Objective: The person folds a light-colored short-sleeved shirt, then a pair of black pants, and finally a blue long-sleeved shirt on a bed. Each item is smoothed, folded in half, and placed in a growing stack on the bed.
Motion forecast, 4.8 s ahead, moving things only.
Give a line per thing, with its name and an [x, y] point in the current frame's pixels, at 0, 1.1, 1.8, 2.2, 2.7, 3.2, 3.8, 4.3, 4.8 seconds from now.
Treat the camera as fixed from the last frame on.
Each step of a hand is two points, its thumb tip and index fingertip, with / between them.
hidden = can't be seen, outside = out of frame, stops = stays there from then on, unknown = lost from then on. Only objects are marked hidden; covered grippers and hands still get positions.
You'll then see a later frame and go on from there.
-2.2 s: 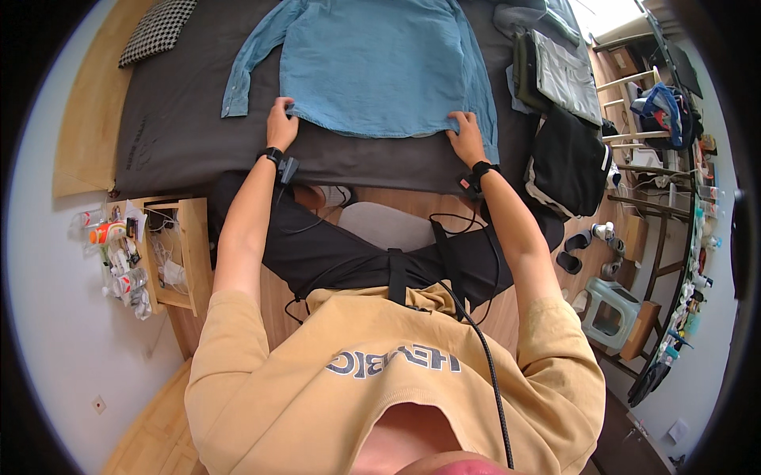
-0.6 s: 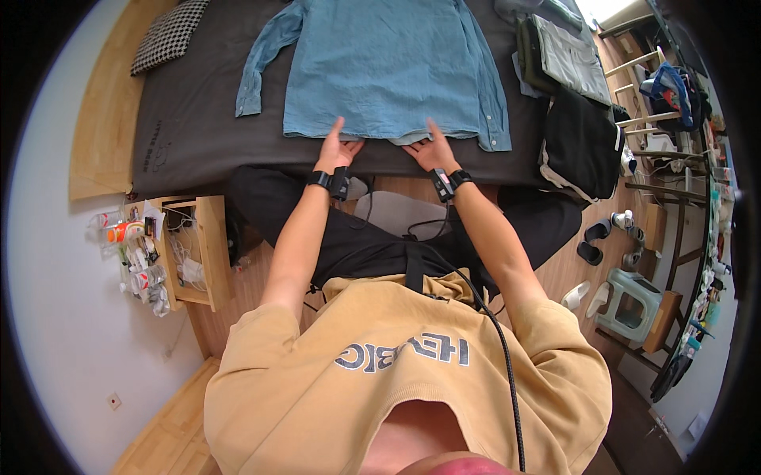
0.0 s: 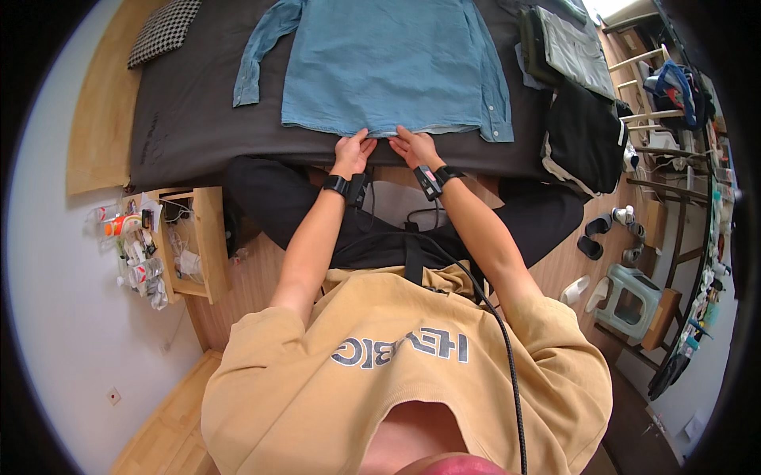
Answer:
left hand: [365, 129]/[363, 128] [383, 129]/[382, 135] [382, 137]/[378, 138] [389, 136]/[387, 137] [410, 129]/[408, 133] [426, 129]/[429, 140] [428, 136]/[425, 138] [431, 138]/[424, 135] [430, 132]/[425, 133]
right hand: [398, 127]/[396, 129] [481, 125]/[480, 127] [467, 128]/[467, 133] [456, 131]/[456, 133] [449, 135]/[449, 132] [454, 123]/[455, 137] [455, 134]/[456, 138] [447, 132]/[445, 133] [446, 132]/[446, 131]

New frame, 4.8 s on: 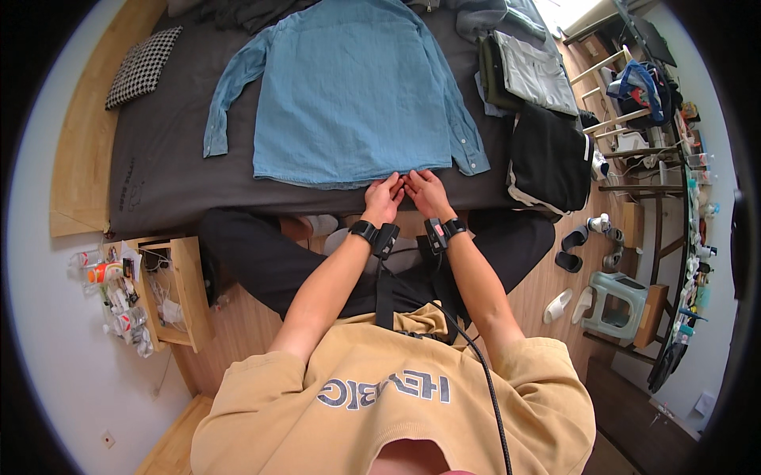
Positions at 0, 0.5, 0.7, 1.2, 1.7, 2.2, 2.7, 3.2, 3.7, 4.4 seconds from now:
left hand: [395, 173]/[390, 174] [388, 170]/[390, 171] [387, 168]/[390, 171] [328, 167]/[331, 177] [263, 167]/[267, 175] [261, 173]/[262, 172] [293, 169]/[291, 176] [310, 171]/[310, 178] [351, 174]/[352, 177] [399, 166]/[398, 166]
right hand: [411, 171]/[411, 171] [421, 166]/[419, 172] [427, 166]/[416, 172] [436, 167]/[434, 171] [449, 162]/[444, 167] [443, 166]/[444, 163] [423, 166]/[423, 168] [422, 161]/[419, 165] [411, 171]/[414, 174] [438, 160]/[442, 157]

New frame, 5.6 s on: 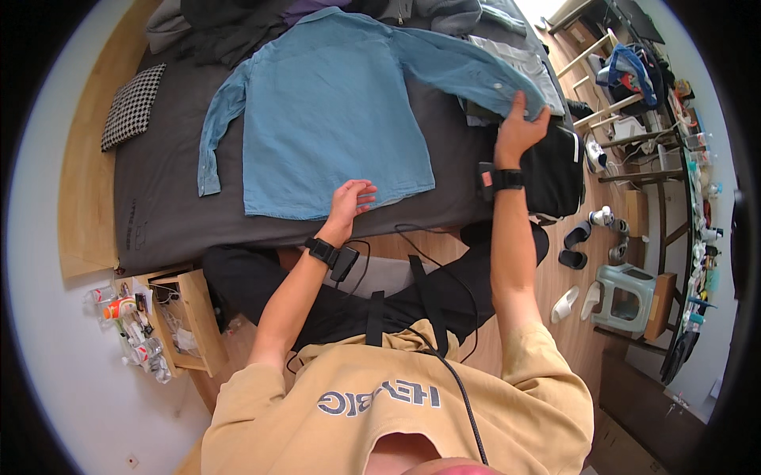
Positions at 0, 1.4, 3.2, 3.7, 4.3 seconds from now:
left hand: [363, 183]/[369, 183] [385, 215]/[392, 196] [366, 71]/[355, 69] [377, 33]/[381, 42] [385, 44]/[380, 47]
right hand: [516, 93]/[525, 100] [567, 5]/[573, 12] [413, 69]/[391, 69] [393, 76]/[384, 74] [364, 120]/[361, 127]

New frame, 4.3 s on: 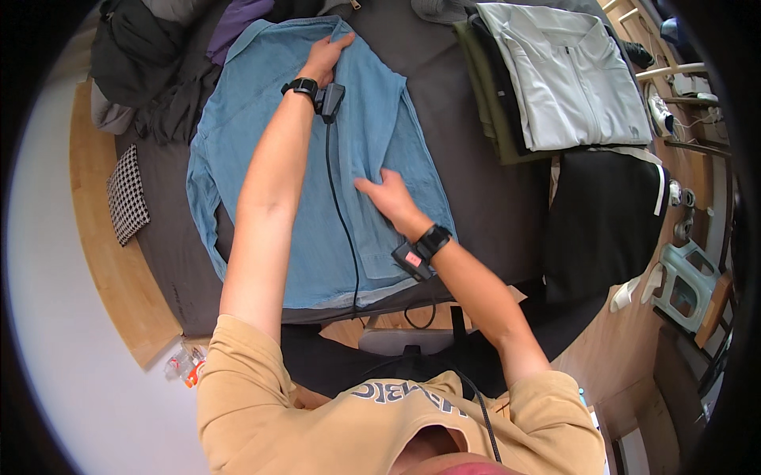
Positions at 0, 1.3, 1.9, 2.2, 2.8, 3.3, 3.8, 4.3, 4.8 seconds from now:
blue long-sleeved shirt: [321, 164] [324, 196] stops
left hand: [354, 35]/[351, 37] [420, 258]/[405, 241] [417, 252]/[410, 239] [418, 251]/[409, 239] [416, 252]/[408, 241] [418, 263]/[412, 257] [403, 264]/[400, 262] [399, 249]/[390, 245] [407, 254]/[394, 246]
right hand: [357, 175]/[360, 174] [429, 251]/[440, 231] [442, 254]/[448, 242] [446, 251]/[453, 248] [437, 248]/[442, 245] [445, 253]/[448, 258] [436, 261]/[439, 269] [454, 228]/[456, 223] [420, 211]/[424, 200]

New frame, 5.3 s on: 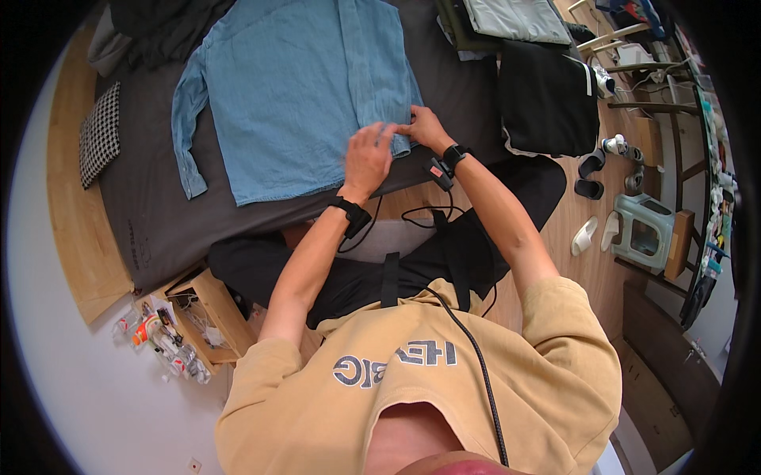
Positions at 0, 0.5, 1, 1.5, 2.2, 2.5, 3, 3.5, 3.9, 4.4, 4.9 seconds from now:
blue long-sleeved shirt: [309, 85] [307, 82] [304, 91] [307, 81] [303, 70] [302, 65] [303, 70] [301, 66] [302, 69] [299, 74] [297, 67]
left hand: [393, 152]/[390, 125] [393, 179]/[416, 145] [387, 176]/[416, 152] [385, 179]/[415, 155] stops
right hand: [394, 129]/[400, 119] [403, 97]/[398, 104] [377, 53]/[375, 63] [375, 46]/[366, 26] [334, 11]/outside outside [326, 25]/[330, 1] outside outside outside outside

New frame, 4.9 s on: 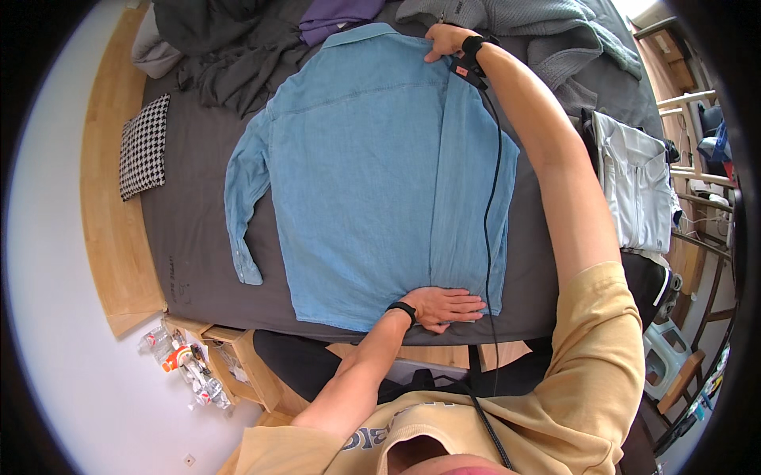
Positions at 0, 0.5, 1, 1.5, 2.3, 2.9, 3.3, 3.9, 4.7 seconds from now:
blue long-sleeved shirt: [380, 176] [378, 173] [380, 176] [380, 172] [380, 177] [378, 181] [376, 185] [375, 185] [370, 198]
right hand: [426, 61]/[428, 41] [419, 40]/[431, 40] [406, 48]/[415, 39] [421, 24]/[430, 25] [439, 41]/[450, 38] [433, 44]/[446, 38] [439, 45]/[447, 41] [433, 99]/[460, 66] [384, 127]/[394, 91]

